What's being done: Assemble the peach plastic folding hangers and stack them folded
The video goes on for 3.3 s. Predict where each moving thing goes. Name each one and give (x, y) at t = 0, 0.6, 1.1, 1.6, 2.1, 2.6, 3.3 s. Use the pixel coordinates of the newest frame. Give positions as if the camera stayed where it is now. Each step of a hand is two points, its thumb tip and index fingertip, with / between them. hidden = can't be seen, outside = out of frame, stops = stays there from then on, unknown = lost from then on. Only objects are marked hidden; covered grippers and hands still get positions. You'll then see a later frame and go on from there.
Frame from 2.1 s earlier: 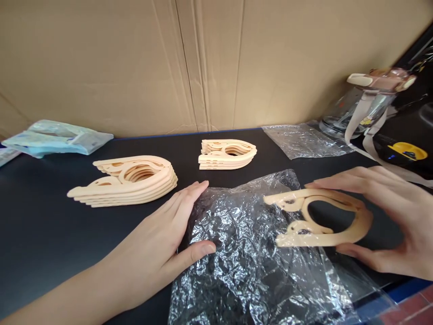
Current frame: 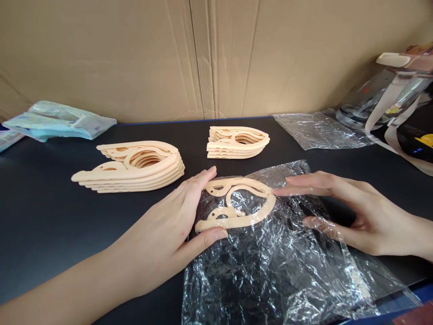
peach folding hanger: (238, 136) (238, 136) (238, 131) (368, 194) (334, 241) (348, 222) (286, 246)
clear plastic bag: (277, 246) (277, 247) (277, 247) (275, 253) (262, 259) (264, 245) (264, 245)
left hand: (223, 226)/(215, 173) (222, 217)/(213, 167) (204, 205)/(209, 164) (219, 219)/(229, 186) (219, 217)/(227, 183) (216, 211)/(223, 178) (208, 210)/(219, 178)
right hand: (307, 220)/(284, 183) (277, 147)/(270, 115) (243, 152)/(233, 107) (365, 211)/(360, 157) (355, 270)/(325, 198) (361, 247)/(332, 181) (329, 246)/(301, 201)

